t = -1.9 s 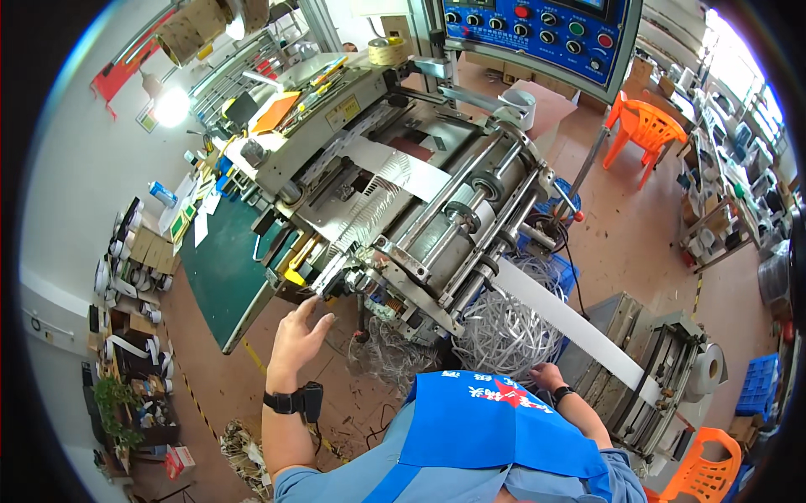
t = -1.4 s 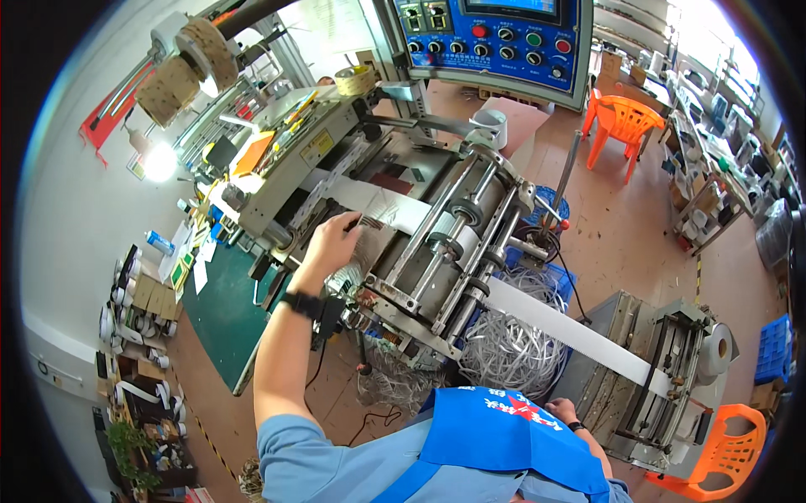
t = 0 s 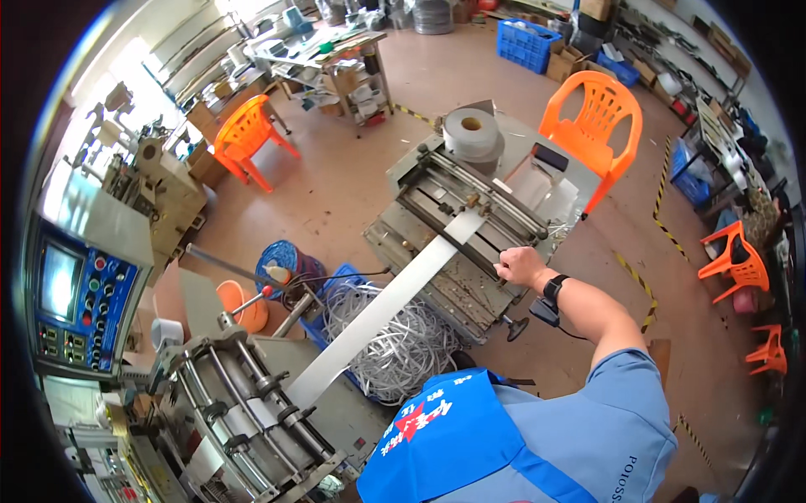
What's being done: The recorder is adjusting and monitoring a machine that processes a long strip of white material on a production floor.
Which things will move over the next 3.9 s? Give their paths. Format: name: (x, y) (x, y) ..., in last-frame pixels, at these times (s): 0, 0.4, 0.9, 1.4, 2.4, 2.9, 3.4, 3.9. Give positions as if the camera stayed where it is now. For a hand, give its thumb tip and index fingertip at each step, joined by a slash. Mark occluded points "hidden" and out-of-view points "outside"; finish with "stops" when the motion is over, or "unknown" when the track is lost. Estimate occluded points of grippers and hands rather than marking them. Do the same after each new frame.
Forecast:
left hand: outside outside (220, 502)/outside (231, 493)/(243, 498) (239, 490)/(236, 493) (238, 491)/(242, 496) stops
right hand: (496, 266)/(506, 267) (497, 264)/(508, 267) (497, 266)/(508, 268) (499, 256)/(511, 257) (498, 246)/(510, 245) stops

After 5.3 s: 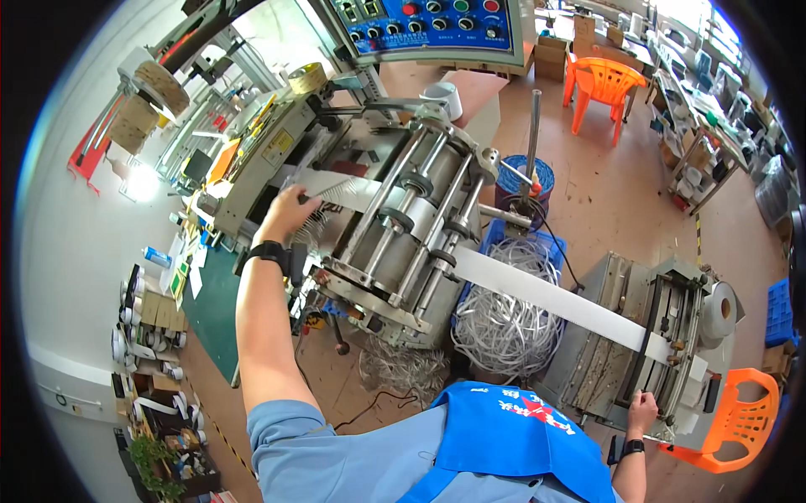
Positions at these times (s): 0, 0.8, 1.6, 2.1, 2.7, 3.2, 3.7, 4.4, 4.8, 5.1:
clear plastic film strip with a fringed edge: (321, 201) (342, 211) (294, 211) (306, 220) (309, 224) (311, 219) (326, 210) (309, 213) (311, 218) (323, 214)
left hand: (318, 200)/(302, 191) (351, 180)/(350, 176) (272, 209)/(286, 238) (277, 214)/(296, 238) (290, 219)/(300, 239) (307, 217)/(298, 213) (332, 184)/(332, 179) (291, 198)/(299, 210) (291, 211)/(305, 227) (317, 218)/(313, 223)
right hand: (641, 391)/(641, 399) (644, 392)/(644, 401) (536, 333)/(542, 320) (469, 352)/(472, 354) (547, 328)/(548, 323) (535, 365)/(538, 346) (538, 393)/(545, 385) (559, 382)/(562, 377) (583, 372)/(584, 370) (620, 390)/(624, 398)

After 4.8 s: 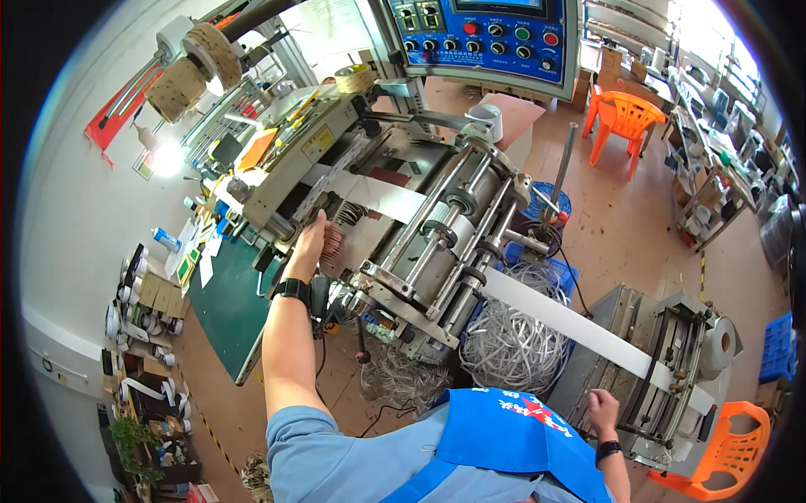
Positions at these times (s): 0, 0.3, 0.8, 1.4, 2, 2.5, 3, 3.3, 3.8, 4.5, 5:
clear plastic film strip with a fringed edge: (344, 221) (355, 218) (360, 218) (355, 227) (353, 229) (362, 220) (336, 242) (359, 228) (354, 233) (379, 207) (332, 216)
left hand: (324, 211)/(336, 229) (349, 222)/(344, 227) (351, 229)/(347, 232) (358, 237)/(355, 235) (343, 221)/(349, 225) (352, 226)/(339, 221) (326, 214)/(329, 225) (343, 228)/(339, 235) (342, 231)/(340, 236) (385, 189)/(386, 188) (322, 213)/(325, 207)
right hand: (591, 396)/(591, 394) (623, 415)/(626, 422) (627, 413)/(632, 419) (628, 412)/(631, 419) (626, 411)/(631, 419) (627, 411)/(630, 419) (627, 410)/(632, 417) (625, 410)/(630, 415) (627, 409)/(632, 416) stops

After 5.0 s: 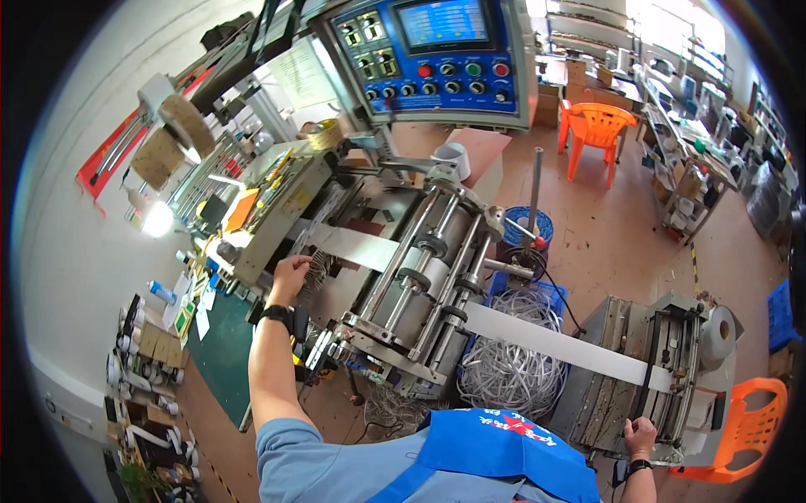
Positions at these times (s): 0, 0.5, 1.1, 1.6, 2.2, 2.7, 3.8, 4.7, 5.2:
left hand: (306, 266)/(309, 260) (309, 250)/(304, 267) (303, 262)/(306, 289) (307, 262)/(312, 276) (323, 267)/(323, 285) (313, 267)/(314, 288) stops

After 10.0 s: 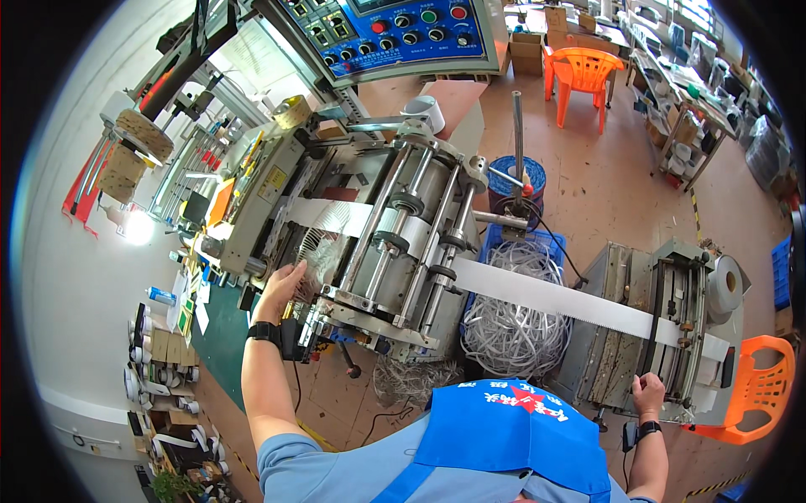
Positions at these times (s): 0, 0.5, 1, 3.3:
clear plastic film strip with a fringed edge: (314, 249) (314, 246) (331, 232) (309, 236)
left hand: (305, 262)/(305, 273) (303, 256)/(304, 272) (336, 203)/(336, 198) (298, 219)/(299, 231)

